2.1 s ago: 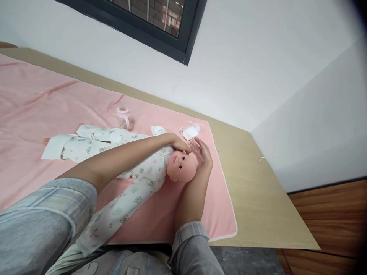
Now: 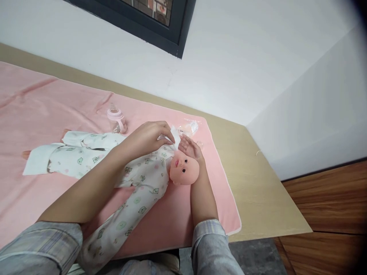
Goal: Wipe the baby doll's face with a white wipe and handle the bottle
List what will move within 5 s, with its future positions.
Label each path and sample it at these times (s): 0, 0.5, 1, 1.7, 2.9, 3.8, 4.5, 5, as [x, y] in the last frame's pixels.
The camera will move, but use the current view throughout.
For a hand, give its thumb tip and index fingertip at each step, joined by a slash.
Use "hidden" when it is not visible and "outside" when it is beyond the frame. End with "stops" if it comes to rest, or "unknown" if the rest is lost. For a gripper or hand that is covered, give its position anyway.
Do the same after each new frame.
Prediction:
white wipe: [175, 137] [171, 157] [170, 164] [170, 162] [174, 155] [176, 156] [172, 162] [171, 157]
left hand: [169, 139]/[173, 145] [171, 151]/[173, 153] [171, 164]/[172, 164] [170, 161]/[171, 165] [175, 154]/[175, 156] [175, 158]/[176, 159] [171, 163]/[173, 166] [170, 159]/[170, 161]

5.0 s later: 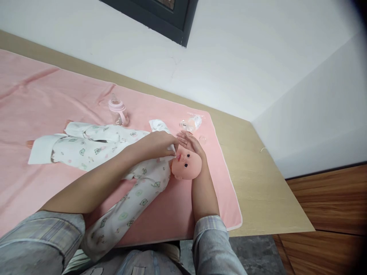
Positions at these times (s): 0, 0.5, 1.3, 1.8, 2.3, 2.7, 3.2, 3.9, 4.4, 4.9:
white wipe: [173, 151] [175, 149] [178, 152] [169, 134] [164, 128] [165, 130] [180, 130] [186, 122] stops
left hand: [171, 153]/[172, 155] [175, 149]/[175, 151] [177, 153]/[177, 155] [174, 135]/[177, 128] [168, 124]/[169, 118] [167, 128]/[170, 120] [152, 114]/[154, 108] [107, 94]/[108, 89] [122, 118]/[110, 96] [124, 118]/[115, 101]

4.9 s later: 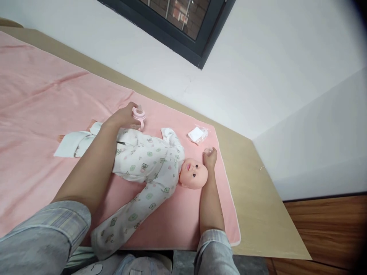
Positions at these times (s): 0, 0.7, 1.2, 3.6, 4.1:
baby bottle with pink handles: [138, 116] [176, 123] [187, 136] [211, 147] [211, 147]
clear bottle cap: [208, 152] [214, 134] [202, 134] [220, 144] [220, 144]
left hand: [143, 125]/[138, 108] [176, 134]/[179, 113] [189, 146]/[191, 124] unknown
right hand: [205, 152]/[213, 147] [207, 136]/[218, 125] [188, 142]/[205, 122] [210, 176]/[215, 170] [208, 179]/[215, 169]

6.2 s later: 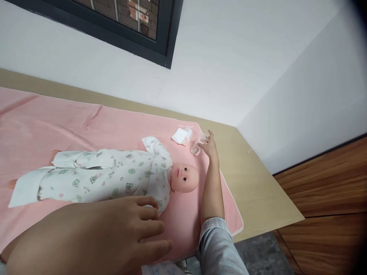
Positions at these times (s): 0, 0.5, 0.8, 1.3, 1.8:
baby bottle with pink handles: [199, 145] [199, 146] [199, 146] [189, 139] [168, 143]
clear bottle cap: [205, 138] [204, 138] [205, 139] [200, 131] [178, 139]
right hand: [198, 144]/[208, 130] [197, 145]/[207, 133] [198, 144]/[208, 133] [188, 138]/[203, 121] [161, 147]/[179, 123]

